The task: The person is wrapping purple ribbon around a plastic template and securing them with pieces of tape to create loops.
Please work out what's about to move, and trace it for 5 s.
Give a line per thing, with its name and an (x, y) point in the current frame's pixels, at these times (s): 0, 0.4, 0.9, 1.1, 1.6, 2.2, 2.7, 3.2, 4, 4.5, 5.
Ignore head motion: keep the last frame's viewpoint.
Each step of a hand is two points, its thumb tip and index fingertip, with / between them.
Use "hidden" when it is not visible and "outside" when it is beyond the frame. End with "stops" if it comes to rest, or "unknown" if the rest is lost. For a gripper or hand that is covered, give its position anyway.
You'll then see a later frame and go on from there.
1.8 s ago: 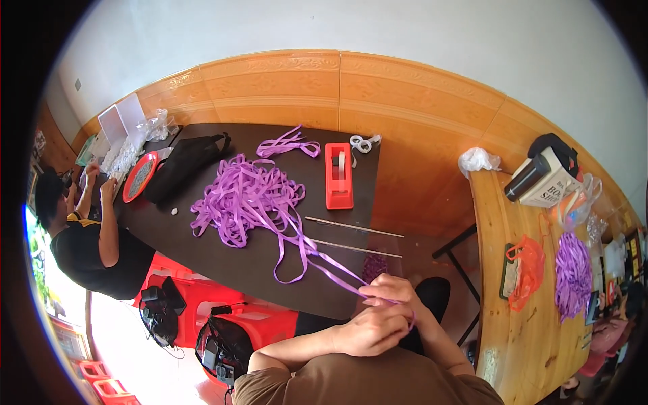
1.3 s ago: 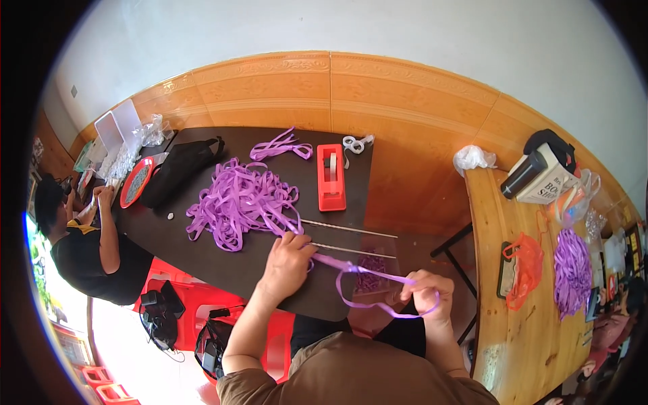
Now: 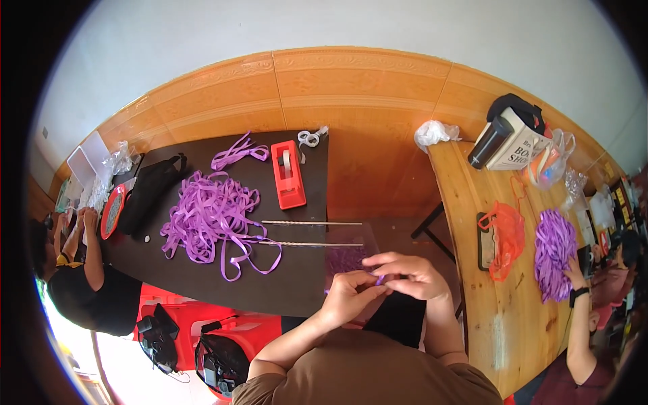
purple ribbon loop: (380, 280) (368, 288) (369, 292) (371, 291) (381, 276) (365, 241) (354, 236) (352, 252) (351, 258) (354, 264) (355, 265)
left hand: (381, 288)/(381, 284) (370, 292)/(367, 291) (368, 300)/(364, 300) (367, 295)/(366, 290) (375, 286)/(381, 286) (360, 251)/(369, 245) (356, 249)/(356, 247) (356, 259)/(355, 255) (350, 292)/(353, 291) (353, 306)/(354, 309) (355, 307)/(357, 306)
right hand: (399, 274)/(390, 266) (378, 286)/(372, 278) (377, 293)/(374, 290) (379, 289)/(376, 285) (389, 256)/(388, 249) (362, 216)/(359, 207) (351, 238)/(349, 232) (346, 299)/(345, 301) (349, 293)/(349, 291) (354, 292)/(354, 290) (352, 299)/(353, 302)

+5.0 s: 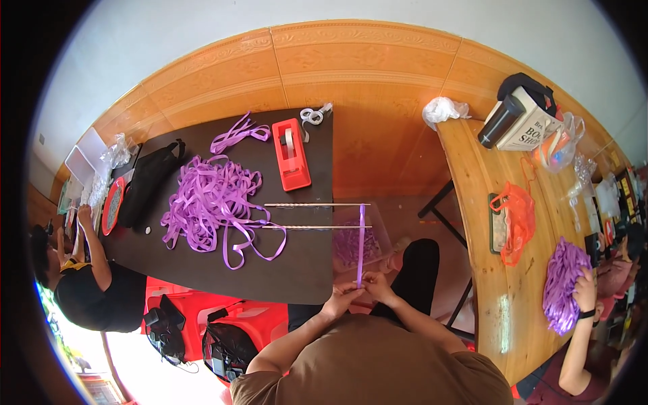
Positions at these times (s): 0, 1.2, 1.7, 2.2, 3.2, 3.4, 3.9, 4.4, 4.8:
purple ribbon loop: (361, 246) (361, 252) (360, 233) (362, 228) (361, 227) (360, 229) (360, 230) (367, 172) (358, 205)
left hand: (362, 290)/(364, 289) (361, 225)/(361, 220) (361, 235)/(368, 232) (362, 242)/(369, 240) (362, 247)/(370, 246) (361, 252)/(369, 252) (360, 256)/(371, 259) (294, 203)/(308, 169) (370, 261)/(376, 258)
right hand: (358, 282)/(360, 284) (355, 305)/(358, 305) (358, 301)/(357, 300) (378, 270)/(370, 275) (359, 201)/(359, 204) (372, 204)/(371, 202) (365, 247)/(362, 235) (362, 189)/(365, 201) (357, 185)/(356, 194)

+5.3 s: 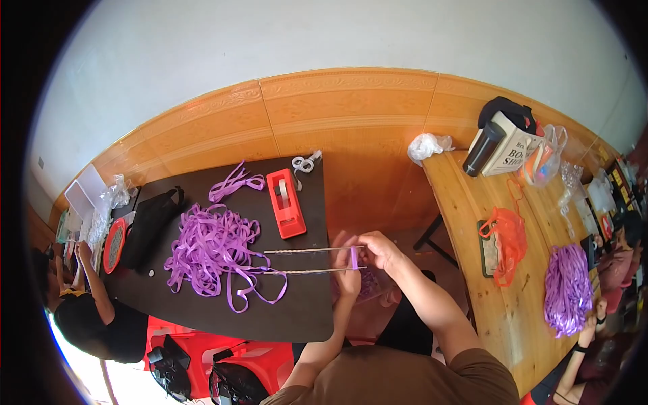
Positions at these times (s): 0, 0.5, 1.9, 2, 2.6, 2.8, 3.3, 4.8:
purple ribbon loop: (354, 258) (350, 259) (356, 270) (356, 270) (356, 276) (357, 279) (355, 243) (352, 257)
left hand: (351, 249)/(349, 238) (353, 252)/(357, 248) (362, 299)/(370, 298) (362, 300)/(370, 300) (363, 316)/(373, 315) (366, 321)/(375, 317) (357, 272)/(357, 264) (352, 259)/(355, 253)
right hand: (355, 240)/(354, 245) (366, 276)/(364, 267) (373, 290)/(367, 280) (371, 290)/(362, 281) (355, 291)/(353, 283) (355, 289)/(353, 280) (350, 233)/(357, 242) (357, 273)/(358, 266)

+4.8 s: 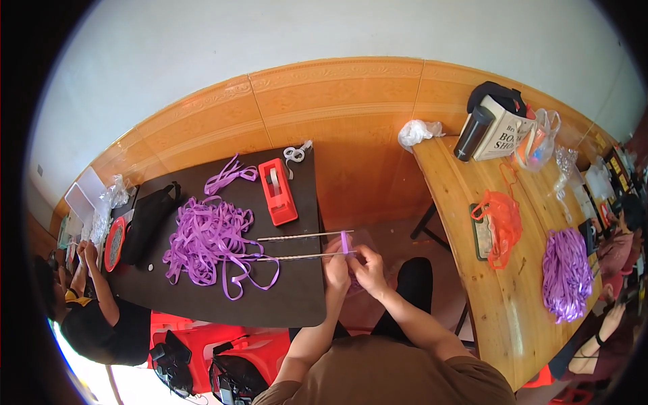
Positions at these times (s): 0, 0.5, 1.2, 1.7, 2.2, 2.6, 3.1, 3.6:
purple ribbon loop: (344, 243) (345, 243) (345, 244) (345, 244) (345, 242) (350, 255) (347, 245) (345, 235)
piece of clear tape: hidden hidden hidden hidden hidden hidden (277, 192) (284, 208)
left hand: (345, 244)/(348, 239) (345, 245)/(347, 238) (334, 261)/(346, 252) (327, 256)/(348, 257) (340, 252)/(351, 249) (342, 255)/(352, 250) (344, 258)/(355, 251) (344, 259)/(358, 253)
right hand: (350, 258)/(350, 252) (350, 257)/(350, 255) (345, 261)/(345, 264) (346, 259)/(346, 263) (361, 222)/(358, 223) (281, 192)/(288, 202) (278, 198)/(279, 201) (286, 211)/(290, 219)

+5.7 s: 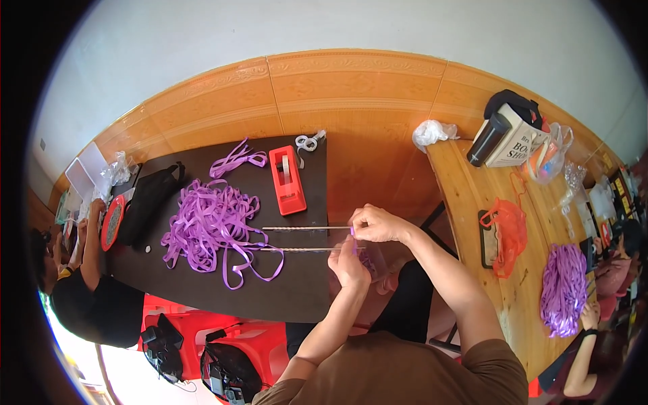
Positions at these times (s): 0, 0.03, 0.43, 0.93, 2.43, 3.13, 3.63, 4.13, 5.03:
right hand: (358, 237)/(366, 236) (358, 237)/(366, 237) (365, 213)/(370, 232) (363, 237)/(365, 241) (358, 231)/(350, 202) (350, 238)/(346, 237) (354, 240)/(354, 239) (354, 239)/(357, 240) (354, 238)/(347, 237)

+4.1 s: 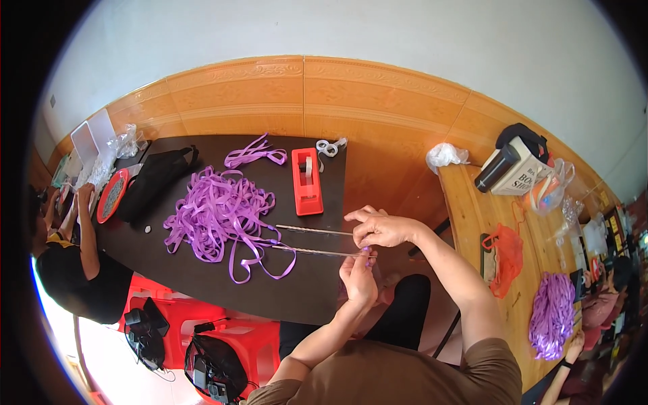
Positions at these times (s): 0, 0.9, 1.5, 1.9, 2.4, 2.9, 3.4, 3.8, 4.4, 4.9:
purple ribbon loop: hidden hidden (252, 259) (272, 255) (279, 249) (314, 250) (330, 259) (378, 265) (423, 300) (400, 278)
left hand: (365, 252)/(366, 252) (363, 253)/(366, 258) (358, 305)/(361, 301) (266, 253)/(267, 244) (268, 243)/(269, 241) (317, 266)/(320, 260) (246, 256)/(250, 252) (275, 243)/(283, 228) (224, 233)/(223, 212) (385, 281)/(397, 287)
right hand: (365, 247)/(367, 249) (362, 247)/(354, 245) (364, 245)/(362, 238) (371, 244)/(371, 238) (382, 251)/(383, 249) (336, 262)/(330, 247) (391, 249)/(386, 247) (455, 259)/(448, 260) (467, 266)/(463, 264) (397, 270)/(393, 269)

